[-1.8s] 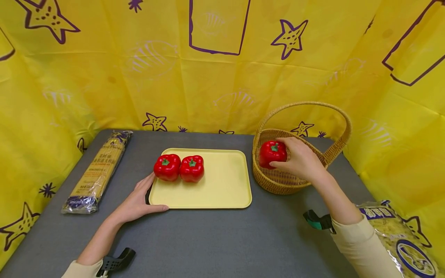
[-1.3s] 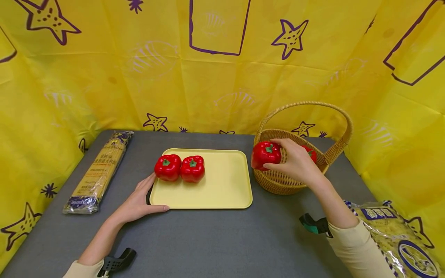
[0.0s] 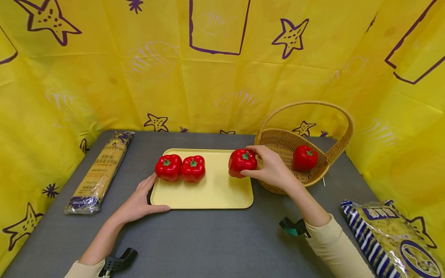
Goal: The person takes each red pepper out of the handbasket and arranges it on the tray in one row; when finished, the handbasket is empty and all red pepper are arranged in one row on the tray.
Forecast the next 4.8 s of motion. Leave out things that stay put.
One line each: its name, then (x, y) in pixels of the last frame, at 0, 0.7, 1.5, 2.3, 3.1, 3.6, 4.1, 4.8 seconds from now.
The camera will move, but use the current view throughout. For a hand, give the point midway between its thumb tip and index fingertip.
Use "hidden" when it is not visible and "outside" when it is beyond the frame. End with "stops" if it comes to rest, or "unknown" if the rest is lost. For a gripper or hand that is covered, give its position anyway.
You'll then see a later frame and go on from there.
red bell pepper: (242, 163) (234, 167) (224, 169) (217, 169) stops
right hand: (242, 161) (233, 165) (222, 168) (214, 168) (221, 163) (236, 159) (252, 157) (267, 158)

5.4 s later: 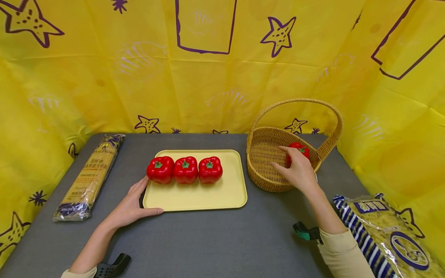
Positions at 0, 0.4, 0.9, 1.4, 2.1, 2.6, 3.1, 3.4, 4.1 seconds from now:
red bell pepper: (298, 153) (298, 153) (296, 154) (297, 154) (296, 154) (296, 153) (290, 154) (287, 155) (278, 155)
right hand: (275, 156) (281, 155) (289, 152) (296, 148) (297, 150) (294, 151) (289, 152) (286, 152) (275, 153)

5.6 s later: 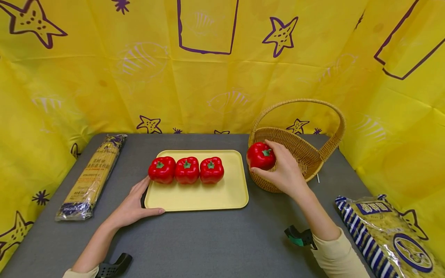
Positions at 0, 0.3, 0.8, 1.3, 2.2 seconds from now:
red bell pepper: (261, 156) (257, 156) (244, 161) (238, 165) (235, 169)
right hand: (256, 156) (252, 156) (240, 160) (233, 166) (229, 171)

